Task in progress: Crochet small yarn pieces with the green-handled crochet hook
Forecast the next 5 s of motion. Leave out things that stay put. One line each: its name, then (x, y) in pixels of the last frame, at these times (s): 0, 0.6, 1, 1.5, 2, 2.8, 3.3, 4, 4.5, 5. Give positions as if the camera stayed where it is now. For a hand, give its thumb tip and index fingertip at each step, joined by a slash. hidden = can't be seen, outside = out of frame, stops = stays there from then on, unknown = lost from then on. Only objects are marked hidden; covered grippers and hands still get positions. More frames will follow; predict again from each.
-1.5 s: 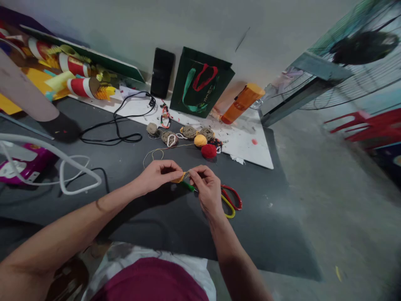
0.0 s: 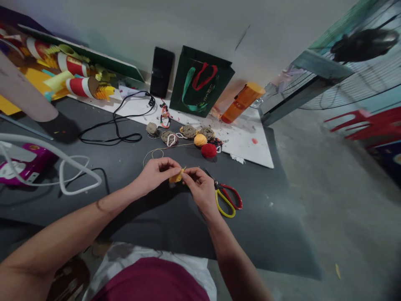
small yellow crocheted piece: (177, 177) (175, 175) (176, 183) (182, 184) (178, 188) (185, 178) (186, 177) (183, 173) (184, 184) (193, 178)
left hand: (183, 168)/(179, 172) (181, 161)/(179, 167) (187, 175)/(182, 175) (188, 177)/(185, 179) (190, 181)/(182, 183) (179, 170)/(183, 164) (182, 179)/(192, 165) (183, 177)/(188, 174) (193, 176)/(194, 169) (199, 179)/(195, 173)
right hand: (181, 173)/(183, 174) (174, 177)/(178, 180) (182, 171)/(182, 169) (187, 168)/(187, 173) (186, 171)/(187, 175) (194, 167)/(194, 173) (193, 167)/(194, 172) (194, 169)/(194, 172) (192, 170)/(192, 173) (200, 159)/(198, 162)

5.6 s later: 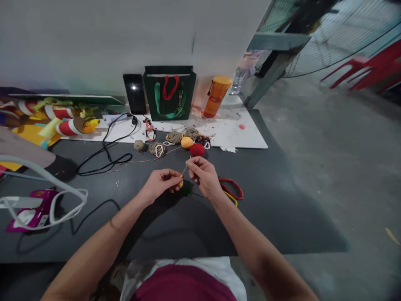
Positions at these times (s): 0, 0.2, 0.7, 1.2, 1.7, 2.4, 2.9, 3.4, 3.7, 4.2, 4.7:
small yellow crocheted piece: (180, 182) (180, 183) (174, 171) (169, 169) (176, 175) stops
green-handled crochet hook: (186, 191) (186, 191) (183, 188) (196, 182) (202, 168) (200, 168) (199, 170) (199, 170) (201, 167) stops
left hand: (185, 179)/(182, 179) (186, 178)/(182, 180) (174, 164)/(172, 166) (171, 165)/(171, 164) (177, 170)/(179, 170) (176, 170)/(178, 170) (177, 171)/(179, 172) stops
right hand: (186, 161)/(189, 165) (187, 163)/(190, 166) (184, 193)/(184, 188) (188, 188)/(194, 189) (193, 168)/(195, 168) (191, 167)/(193, 167) (193, 169)/(192, 170) (192, 169)/(192, 170) (193, 166)/(194, 167) (193, 165)/(195, 166) (195, 166)/(197, 165)

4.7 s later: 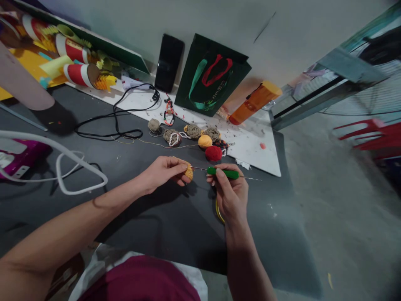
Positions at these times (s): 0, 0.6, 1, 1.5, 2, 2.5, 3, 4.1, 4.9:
right hand: (216, 170)/(216, 169) (212, 172)/(216, 168) (211, 172)/(212, 170) (208, 174)/(208, 173) (205, 173)/(205, 173) (208, 171)/(208, 170) (212, 173)/(215, 171) (214, 171)/(215, 170) (215, 170)/(217, 168)

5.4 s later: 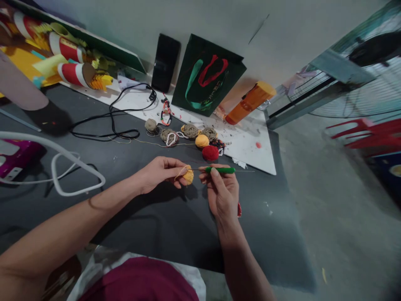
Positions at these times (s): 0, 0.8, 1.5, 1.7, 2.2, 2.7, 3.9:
small yellow crocheted piece: (188, 176) (187, 177) (187, 176) (187, 176) (187, 172) (186, 169) (186, 167)
green-handled crochet hook: (220, 170) (220, 173) (221, 170) (217, 171) (216, 175) (220, 181) (218, 181)
left hand: (193, 171)/(190, 173) (194, 171)/(189, 176) (194, 171)/(190, 175) (194, 171)/(189, 174) (189, 162)/(185, 164) (191, 169)/(185, 161) (186, 166)/(185, 155)
right hand: (212, 169)/(212, 168) (208, 171)/(209, 170) (212, 169)/(213, 168) (209, 170)/(210, 168) (203, 172)/(206, 172) (207, 177)/(207, 177) (206, 178)/(205, 175)

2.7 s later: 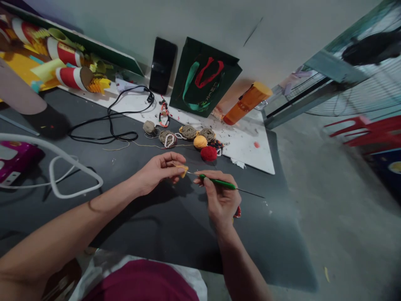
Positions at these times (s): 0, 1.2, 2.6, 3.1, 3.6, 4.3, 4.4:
small yellow crocheted piece: (184, 171) (184, 168) (187, 179) (181, 181) (184, 181) (182, 176) (182, 176)
green-handled crochet hook: (218, 181) (216, 182) (208, 182) (204, 179) (209, 177) (215, 170) (219, 171)
left hand: (189, 171)/(183, 162) (184, 167)/(183, 156) (191, 178)/(189, 167) (193, 173)/(187, 176) stops
right hand: (205, 178)/(205, 178) (204, 179)/(203, 176) (190, 177)/(194, 176) (186, 176)/(192, 175) (191, 173)/(196, 174) (210, 167)/(214, 151) (219, 165)/(213, 153)

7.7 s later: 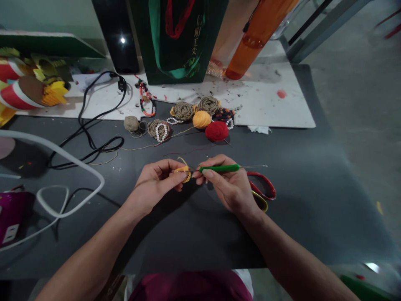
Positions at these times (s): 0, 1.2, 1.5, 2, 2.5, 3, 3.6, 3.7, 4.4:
small yellow crocheted piece: (185, 173) (182, 180) (184, 173) (188, 172) (186, 171) (177, 173) (173, 177) (171, 178) (182, 175)
green-handled crochet hook: (220, 169) (215, 181) (220, 179) (221, 171) (223, 169) (231, 172) (232, 180) (231, 178) (223, 166)
left hand: (192, 175)/(186, 174) (191, 166)/(189, 167) (185, 159)/(182, 162) (188, 164)/(180, 165) (189, 163)/(181, 166) (185, 166)/(175, 173) (180, 169)/(184, 156) (178, 168)/(182, 155) (188, 171)/(187, 158)
right hand: (202, 171)/(200, 167) (192, 180)/(191, 177) (197, 175)/(197, 172) (203, 168)/(206, 166) (206, 166)/(210, 165) (210, 173)/(212, 171) (209, 180)/(211, 180) (209, 180)/(211, 178) (212, 168)/(210, 166)

